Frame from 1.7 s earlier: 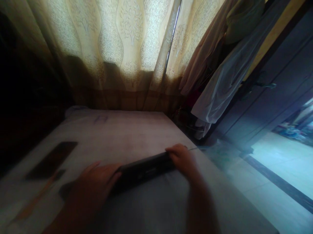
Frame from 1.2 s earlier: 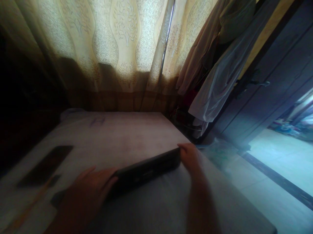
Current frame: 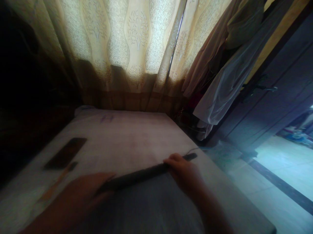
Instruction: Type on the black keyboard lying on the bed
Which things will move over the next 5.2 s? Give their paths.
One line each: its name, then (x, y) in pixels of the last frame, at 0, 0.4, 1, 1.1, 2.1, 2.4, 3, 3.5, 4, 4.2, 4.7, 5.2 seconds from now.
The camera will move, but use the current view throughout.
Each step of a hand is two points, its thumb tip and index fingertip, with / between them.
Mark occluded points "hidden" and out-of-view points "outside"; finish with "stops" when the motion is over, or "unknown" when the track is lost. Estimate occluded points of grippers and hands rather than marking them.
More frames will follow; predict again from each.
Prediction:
black wired keyboard: (141, 176) (145, 191) (144, 192) (144, 192) (141, 195) (140, 192) (138, 192) (139, 191) (142, 194) stops
left hand: (108, 191)/(115, 179) (104, 217)/(115, 194) (104, 218)/(114, 196) (105, 219)/(113, 195) (90, 194)/(93, 184) (92, 197)/(93, 183) (93, 198)/(92, 185) (90, 199)/(91, 187) (88, 199)/(93, 188) (89, 200)/(93, 189) stops
right hand: (170, 167)/(162, 163) (180, 192)/(169, 187) (174, 200)/(166, 197) (174, 200)/(166, 197) (170, 187)/(171, 188) (168, 190)/(171, 193) (177, 183)/(180, 186) (178, 187)/(180, 192) (168, 169)/(166, 168) (164, 173)/(161, 168) (149, 187)/(144, 180) (152, 170)/(150, 171)

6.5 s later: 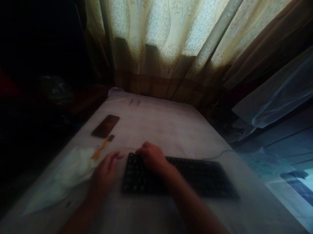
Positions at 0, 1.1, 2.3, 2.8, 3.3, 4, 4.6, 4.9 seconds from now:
left hand: (116, 159)/(118, 153) (111, 157)/(112, 148) (126, 173)/(127, 176) (117, 164)/(118, 169) (112, 161)/(115, 162) (120, 167)/(123, 164) (124, 170)/(127, 165) (125, 170)/(127, 165)
right hand: (140, 153)/(134, 153) (127, 164)/(124, 164) (132, 176)/(128, 169) (130, 177)/(130, 180) (124, 188)/(126, 190) (138, 196)/(136, 194) (156, 198)/(152, 196) (166, 200)/(161, 197)

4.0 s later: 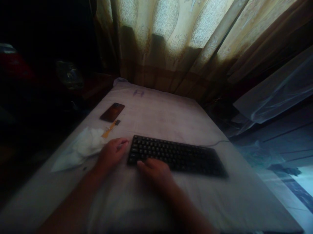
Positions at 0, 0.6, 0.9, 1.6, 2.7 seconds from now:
right hand: (142, 165)/(140, 165) (157, 168)/(153, 168) (165, 170)/(161, 170) (186, 174)/(180, 171) (212, 178)/(205, 173)

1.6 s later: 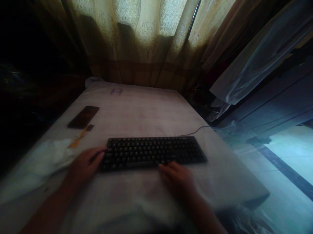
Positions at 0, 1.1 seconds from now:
right hand: (164, 170)/(159, 168) (190, 168)/(184, 164)

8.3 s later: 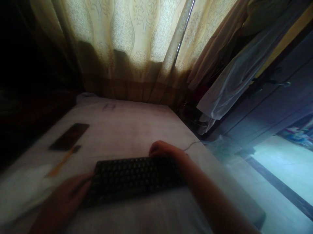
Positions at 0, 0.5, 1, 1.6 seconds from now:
right hand: (152, 157)/(149, 158) (134, 159)/(132, 160) (116, 161)/(113, 163) (103, 163)/(100, 164)

